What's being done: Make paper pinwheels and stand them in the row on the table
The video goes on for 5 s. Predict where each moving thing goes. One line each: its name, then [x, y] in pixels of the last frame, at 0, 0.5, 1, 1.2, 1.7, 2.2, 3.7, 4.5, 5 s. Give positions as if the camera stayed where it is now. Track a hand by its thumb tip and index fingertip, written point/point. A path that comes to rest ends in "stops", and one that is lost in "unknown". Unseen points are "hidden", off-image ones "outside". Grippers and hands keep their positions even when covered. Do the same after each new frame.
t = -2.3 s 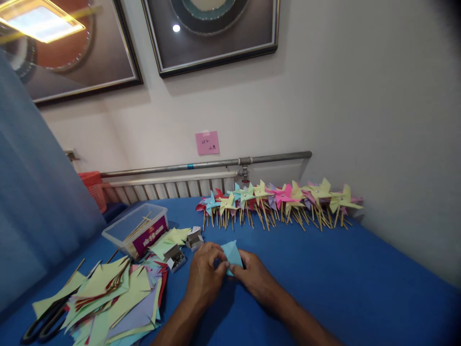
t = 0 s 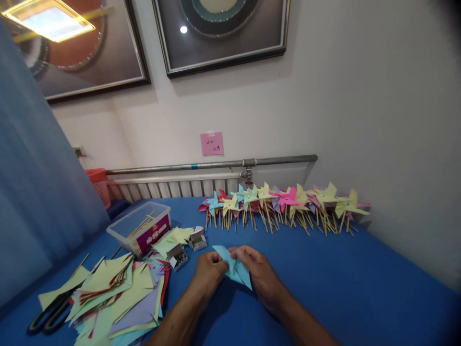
light blue pinwheel paper: [233, 266] [234, 266] [234, 267] [234, 269] [234, 264] [234, 265] [230, 261] [231, 261] [232, 257]
right hand: [235, 250]/[233, 257] [233, 257]/[234, 256] [231, 260]/[234, 257] [231, 261]/[235, 258] [234, 257]/[237, 256] [232, 258]/[234, 253] stops

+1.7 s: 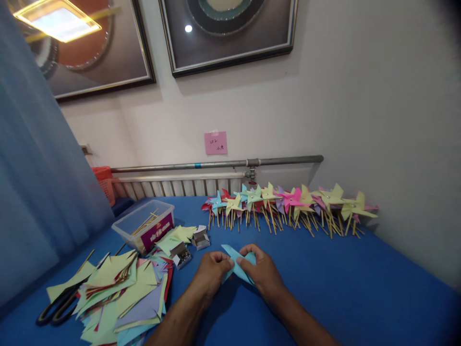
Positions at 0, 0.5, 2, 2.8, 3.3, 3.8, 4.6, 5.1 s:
left hand: [237, 260]/[232, 268] [236, 261]/[231, 268] [236, 259]/[227, 265] [235, 258]/[229, 264] [234, 256]/[229, 262] [192, 246]/[193, 251] [181, 251]/[182, 256] [180, 252]/[182, 258]

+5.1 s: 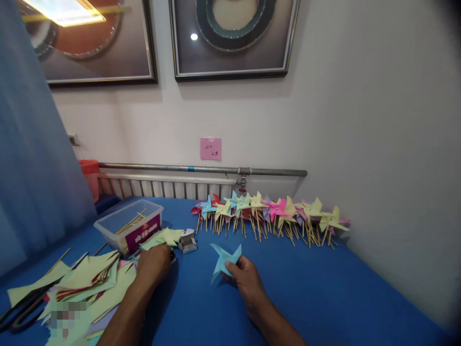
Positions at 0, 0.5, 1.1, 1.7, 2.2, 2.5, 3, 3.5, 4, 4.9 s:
small metal thumbtack: hidden hidden hidden hidden hidden hidden [194, 245] [195, 260] [196, 277] hidden
left hand: [165, 254]/[167, 261] [169, 254]/[168, 260] [169, 257]/[170, 261] [166, 251]/[166, 257] [167, 249]/[168, 254] [167, 251]/[168, 257] [187, 254]/[189, 259] [198, 269]/[200, 274] [193, 265]/[196, 269] [192, 273]/[197, 275]

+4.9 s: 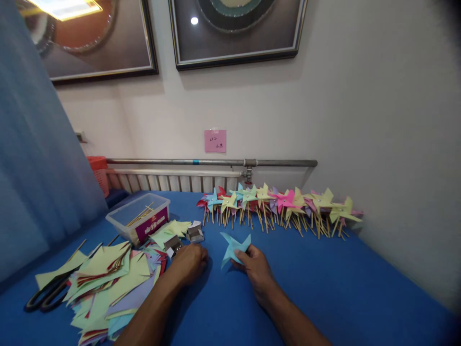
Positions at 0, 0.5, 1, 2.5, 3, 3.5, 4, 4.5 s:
left hand: [200, 263]/[205, 265] [202, 260]/[204, 263] [225, 253]/[225, 256] [226, 252]/[225, 256] [231, 251]/[226, 253] [232, 254]/[224, 257] stops

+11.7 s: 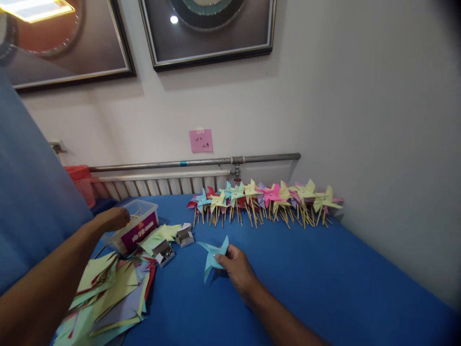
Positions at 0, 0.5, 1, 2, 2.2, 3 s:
light blue pinwheel paper: [215, 256] [221, 248] [223, 247] [226, 244] stops
small metal thumbtack: [215, 256] [221, 247] [223, 246] [226, 243] stops
thin wooden stick: hidden [179, 215] [210, 250] [215, 254] stops
left hand: [124, 218]/[127, 221] [175, 216]/[175, 223] [210, 246]/[208, 257] [214, 258]/[215, 259] stops
right hand: [214, 255]/[213, 252] [218, 247]/[221, 246] unknown

